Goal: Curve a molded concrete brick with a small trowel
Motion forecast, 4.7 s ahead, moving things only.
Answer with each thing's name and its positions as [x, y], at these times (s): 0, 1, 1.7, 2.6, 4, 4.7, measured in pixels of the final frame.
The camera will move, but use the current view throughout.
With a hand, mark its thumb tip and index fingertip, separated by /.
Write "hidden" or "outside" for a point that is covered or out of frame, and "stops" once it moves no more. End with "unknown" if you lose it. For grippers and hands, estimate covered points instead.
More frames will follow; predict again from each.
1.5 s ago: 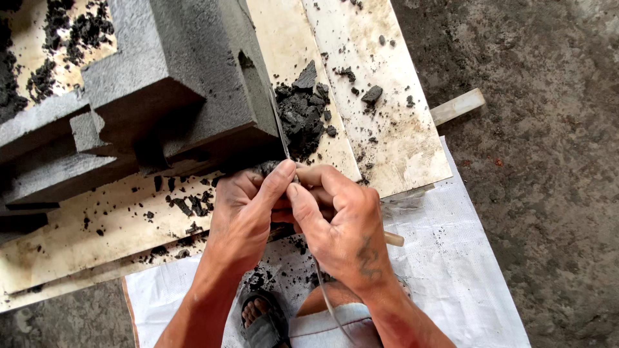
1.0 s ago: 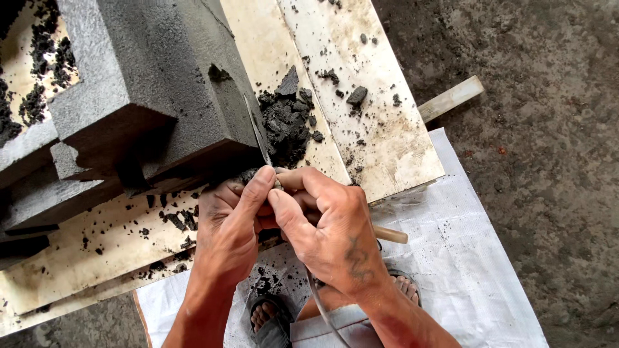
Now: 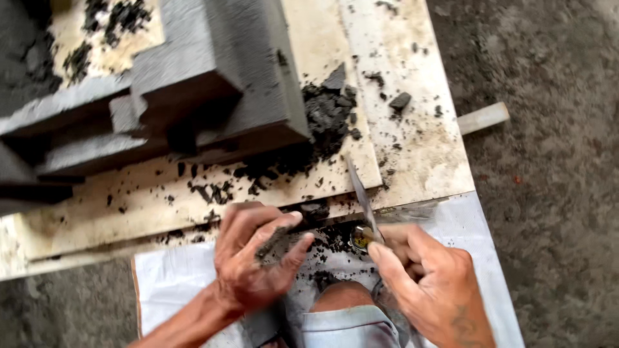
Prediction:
small narrow-bladed trowel: [368, 213] [227, 253] [127, 259] [145, 182] [139, 181] [162, 163]
left hand: [311, 237]/[296, 220] [228, 305]/[222, 328] [36, 253]/[61, 231] [109, 232]/[118, 190] [117, 232]/[121, 186] [129, 212]/[145, 172]
right hand: [375, 250]/[373, 244] [284, 314]/[282, 283] [96, 278]/[106, 259] [106, 203]/[116, 188] [98, 217]/[112, 187] [136, 189]/[140, 182]

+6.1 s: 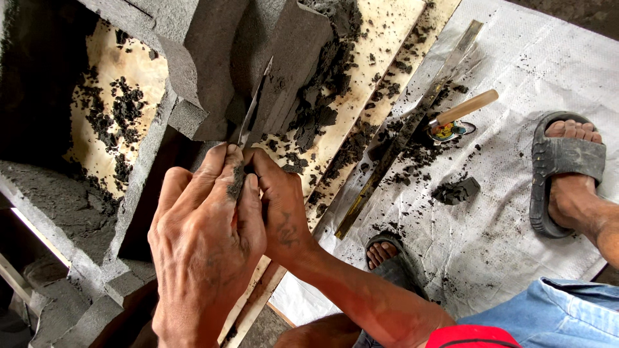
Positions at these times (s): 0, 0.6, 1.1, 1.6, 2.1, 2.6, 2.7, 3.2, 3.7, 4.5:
small narrow-bladed trowel: [243, 133] [241, 143] [242, 137] [253, 133] [247, 140] [257, 133] [261, 132] [254, 135] [264, 131] [274, 198]
left hand: [248, 177]/[243, 155] [250, 188]/[232, 153] [248, 179]/[237, 149] [251, 175]/[247, 155] [247, 181]/[246, 157] [256, 171]/[254, 157] [259, 168]/[256, 154] [254, 176]/[259, 166] [263, 166]/[262, 150] [288, 200]/[273, 220]
right hand: [242, 173]/[237, 182] [240, 180]/[226, 175] [242, 176]/[237, 177] [248, 169]/[247, 178] [236, 178]/[238, 174] [249, 169]/[248, 171] [250, 168]/[248, 168] [245, 173]/[247, 173] [256, 169]/[251, 171] [277, 246]/[266, 239]

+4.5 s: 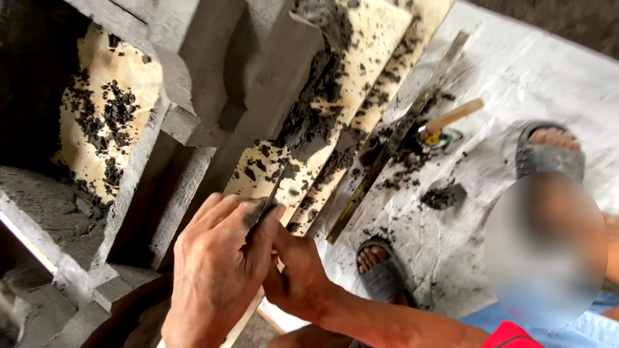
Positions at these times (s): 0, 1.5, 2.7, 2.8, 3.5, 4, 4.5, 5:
small narrow-bladed trowel: [268, 205] [241, 154] [254, 144] [258, 143] [268, 230] [439, 42] [307, 12] [315, 4]
left hand: [281, 208]/[266, 227] [255, 213]/[238, 173] [250, 188]/[255, 167] [254, 186]/[262, 173] [292, 243]/[292, 240] [411, 176]/[410, 139] [502, 6]/outside outside
right hand: [270, 253]/[259, 245] [232, 191]/[224, 185] [248, 180]/[237, 175] [250, 180]/[236, 169] [288, 269]/[286, 271] outside/[445, 10] outside outside

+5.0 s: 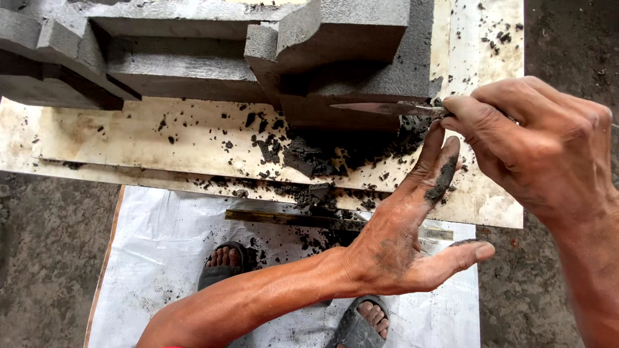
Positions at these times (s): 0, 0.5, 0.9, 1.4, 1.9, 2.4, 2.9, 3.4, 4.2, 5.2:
small narrow-bladed trowel: [421, 109] [426, 105] [419, 106] [423, 151] [375, 248] [282, 192] [268, 116] [287, 111] [293, 150] [276, 177]
left hand: [485, 255]/[452, 139] [485, 250]/[463, 141] [479, 243]/[459, 142] [472, 275]/[476, 192] [390, 275]/[403, 274] [240, 163]/[269, 145] [212, 171]/[246, 135] [236, 158]/[266, 128] [247, 187]/[248, 176] [241, 246]/[258, 174]
right hand: [441, 114]/[445, 100] [450, 111]/[454, 93] [444, 111]/[450, 94] [448, 160]/[449, 143] [374, 307]/[388, 267] [235, 204]/[226, 198] [220, 135]/[223, 114] [252, 125]/[241, 126] [265, 146]/[246, 138] [272, 218]/[285, 192]

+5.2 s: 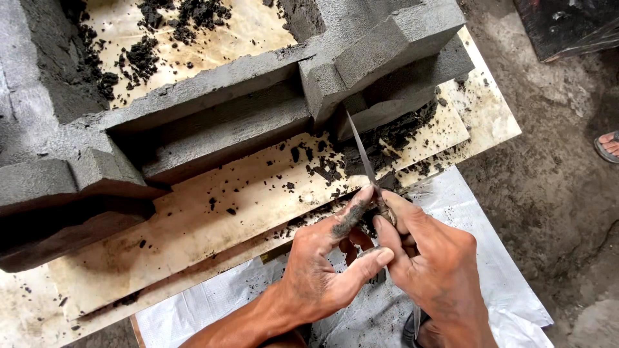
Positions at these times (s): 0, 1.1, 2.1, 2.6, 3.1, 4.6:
small narrow-bladed trowel: [373, 184] [353, 196] [452, 153] [470, 95] [446, 98] [438, 113]
left hand: [387, 252]/[366, 187] [382, 241]/[375, 218] [542, 256]/[490, 266] [596, 135]/[516, 89] [549, 137]/[483, 102] [567, 166]/[471, 120]
right hand: [380, 219]/[385, 191] [383, 227]/[362, 203] [484, 150]/[469, 143] [502, 95]/[489, 82] [467, 93]/[456, 85] [459, 111]/[456, 103]

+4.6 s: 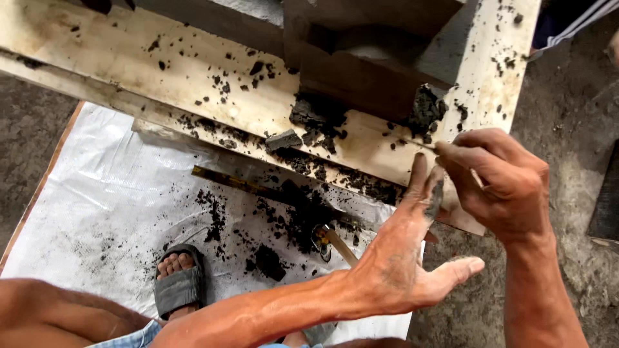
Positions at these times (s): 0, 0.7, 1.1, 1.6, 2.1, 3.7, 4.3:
small narrow-bladed trowel: [418, 144] [409, 122] [404, 120] [410, 148] [415, 125] hidden hidden
left hand: [478, 271]/[431, 159] [466, 237]/[431, 129] [463, 227]/[424, 122] [472, 274]/[436, 153] [474, 244]/[444, 132] unknown
right hand: [438, 156]/[441, 147] [442, 130]/[428, 122] [433, 126]/[420, 120] [432, 161]/[431, 150] [452, 133]/[436, 127] unknown

